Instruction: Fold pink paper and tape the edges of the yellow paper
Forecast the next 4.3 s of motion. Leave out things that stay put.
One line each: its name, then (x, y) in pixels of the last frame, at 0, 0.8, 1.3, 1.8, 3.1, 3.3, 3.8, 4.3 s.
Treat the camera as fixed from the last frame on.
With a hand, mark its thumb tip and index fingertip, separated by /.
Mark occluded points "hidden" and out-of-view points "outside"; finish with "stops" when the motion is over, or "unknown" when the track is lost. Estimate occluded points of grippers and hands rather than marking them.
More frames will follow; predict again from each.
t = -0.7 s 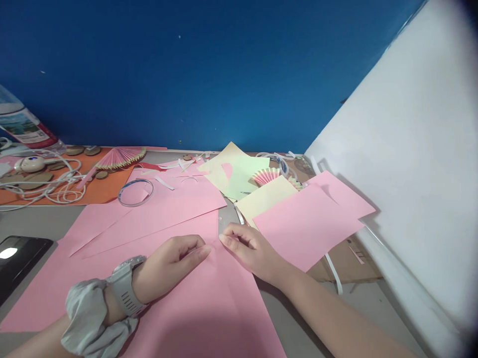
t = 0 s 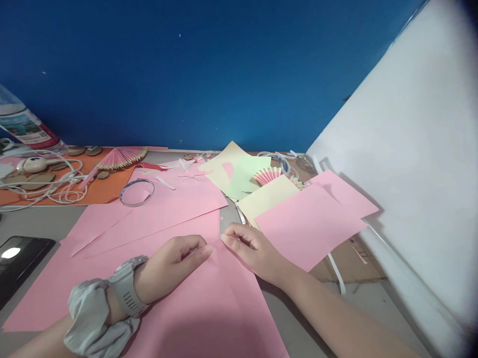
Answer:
pink paper sheet with a creased strip: (207, 313) (204, 315) (201, 316) (201, 314) (209, 312) (209, 314) (216, 318) (221, 321)
left hand: (211, 248)/(195, 265) (214, 248)/(214, 265) (214, 252)/(211, 270) (213, 248)/(211, 268) (213, 251)/(211, 257) (204, 242)/(211, 256) (209, 254)/(208, 267) (212, 259)/(210, 272)
right hand: (224, 235)/(236, 249) (220, 243)/(223, 251) (219, 242)/(226, 254) (221, 240)/(225, 252) (219, 258)/(228, 256) (217, 255)/(234, 262) (220, 268)/(241, 264) (220, 270)/(239, 270)

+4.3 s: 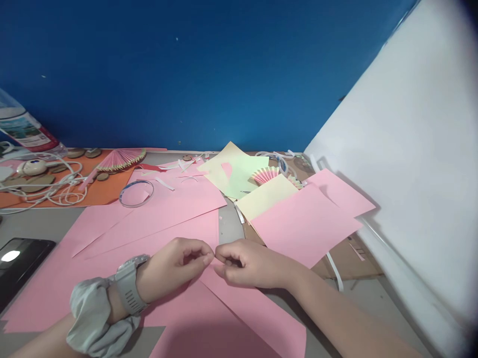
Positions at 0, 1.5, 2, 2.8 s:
pink paper sheet with a creased strip: (220, 318) (213, 313) (209, 304) (210, 276)
left hand: (211, 258)/(209, 271) (204, 240)/(200, 253) (198, 231)/(194, 242) (185, 216)/(182, 227)
right hand: (219, 269)/(238, 268) (229, 253)/(236, 262) (237, 251)/(243, 257) (247, 228)/(252, 238)

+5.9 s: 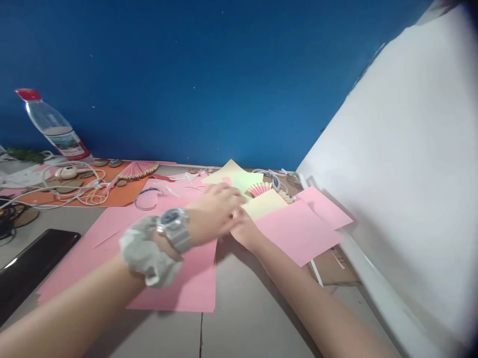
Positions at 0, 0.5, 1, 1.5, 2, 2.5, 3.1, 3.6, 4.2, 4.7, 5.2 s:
pink paper sheet with a creased strip: (193, 261) (209, 257) (214, 247) (212, 254) (211, 250) (202, 250) (193, 256) (195, 260) (198, 260) (208, 260) (207, 255)
left hand: (250, 219)/(251, 208) (189, 217)/(191, 220) (174, 206)/(182, 208) (184, 216)/(187, 220) (174, 206)/(179, 209) (179, 207)/(176, 219) (177, 207)/(184, 207) (179, 207)/(185, 204) (179, 210)/(189, 213) (185, 218)/(174, 236) (185, 213)/(177, 229)
right hand: (217, 207)/(218, 213) (240, 218)/(241, 229) (248, 215)/(250, 226) (242, 219)/(242, 230) (244, 217)/(245, 228) (232, 243)/(244, 199) (227, 254)/(224, 215) (227, 256)/(223, 220) (241, 233)/(233, 233) (246, 223)/(256, 198) (239, 233)/(231, 216)

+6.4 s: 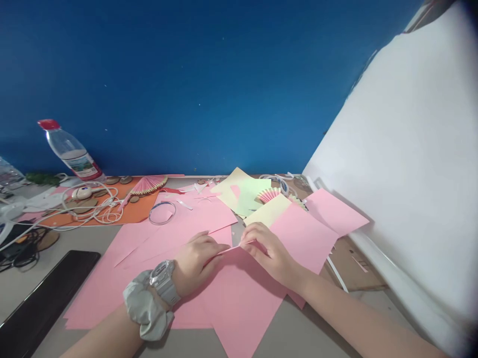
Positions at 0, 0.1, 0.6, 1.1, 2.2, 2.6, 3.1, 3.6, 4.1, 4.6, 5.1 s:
pink paper sheet with a creased strip: (240, 290) (241, 288) (229, 306) (221, 307) (232, 298) (243, 284) (239, 274) (238, 269) (239, 269) (237, 269) (241, 254)
left hand: (222, 255)/(230, 252) (221, 250)/(218, 265) (228, 260)/(215, 278) (223, 261)/(213, 277) (217, 259)/(216, 272) (215, 252)/(213, 266) (207, 243)/(210, 252) (203, 237)/(205, 243) (202, 235)/(203, 240) (201, 235)/(201, 238) (193, 222)/(197, 232)
right hand: (246, 242)/(245, 249) (247, 233)/(250, 247) (234, 255)/(234, 269) (244, 238)/(236, 240) (243, 250)/(235, 254) (254, 235)/(249, 237) (257, 226)/(253, 231) (260, 220)/(256, 226) (263, 219)/(258, 223) (264, 219)/(260, 222) (272, 215)/(266, 216)

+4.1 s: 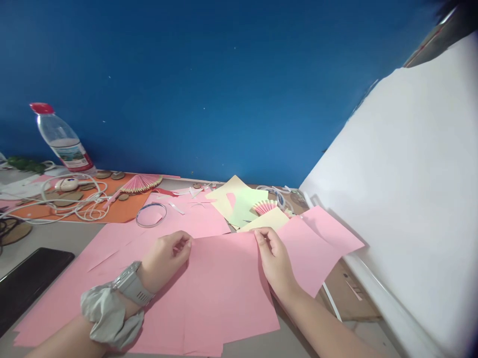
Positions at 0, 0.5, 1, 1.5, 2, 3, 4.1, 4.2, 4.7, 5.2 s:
pink paper sheet with a creased strip: (227, 285) (225, 285) (230, 268) (203, 276) (216, 272) (245, 316) (245, 304) stops
left hand: (191, 243)/(191, 248) (190, 243)/(190, 247) (182, 228)/(186, 239) (195, 237)/(189, 232) (196, 246)/(199, 225) (213, 272)/(198, 279) (207, 263)/(206, 276) (207, 262)/(207, 275) (204, 261)/(196, 272) (205, 253)/(192, 268)
right hand: (257, 232)/(252, 236) (258, 232)/(253, 235) (267, 228)/(260, 229) (257, 236)/(252, 228) (250, 234)/(243, 238) (229, 262)/(230, 269) (218, 257)/(219, 266) (219, 257)/(219, 266) (221, 252)/(221, 264) (225, 245)/(228, 259)

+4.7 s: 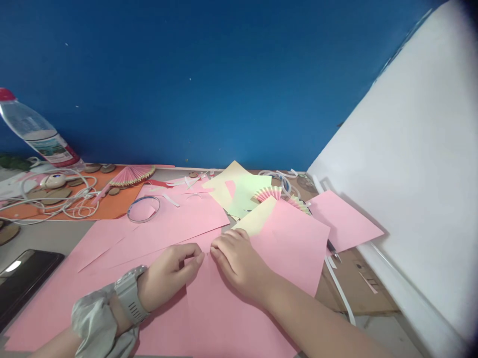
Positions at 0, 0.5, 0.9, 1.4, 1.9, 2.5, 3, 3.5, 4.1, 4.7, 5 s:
pink paper sheet with a creased strip: (243, 303) (243, 303) (244, 302) (246, 301) (245, 301) (245, 299) (246, 304) (235, 273) (227, 262) (233, 255) (232, 257)
left hand: (199, 258)/(191, 270) (200, 250)/(186, 266) (200, 250)/(187, 267) (205, 250)/(193, 267) (210, 271)/(194, 285) (210, 287)/(201, 303) (209, 294)/(201, 313) (196, 240)/(191, 258) (187, 237)/(179, 255) (186, 236)/(173, 253) (184, 234)/(170, 252)
right hand: (217, 248)/(218, 260) (222, 240)/(226, 255) (222, 240)/(226, 254) (227, 235)/(232, 250) (229, 234)/(234, 249) (232, 232)/(232, 246) (232, 230)/(233, 245) (263, 215)/(267, 230) (259, 231)/(263, 217) (283, 222)/(286, 224) (283, 223)/(287, 225)

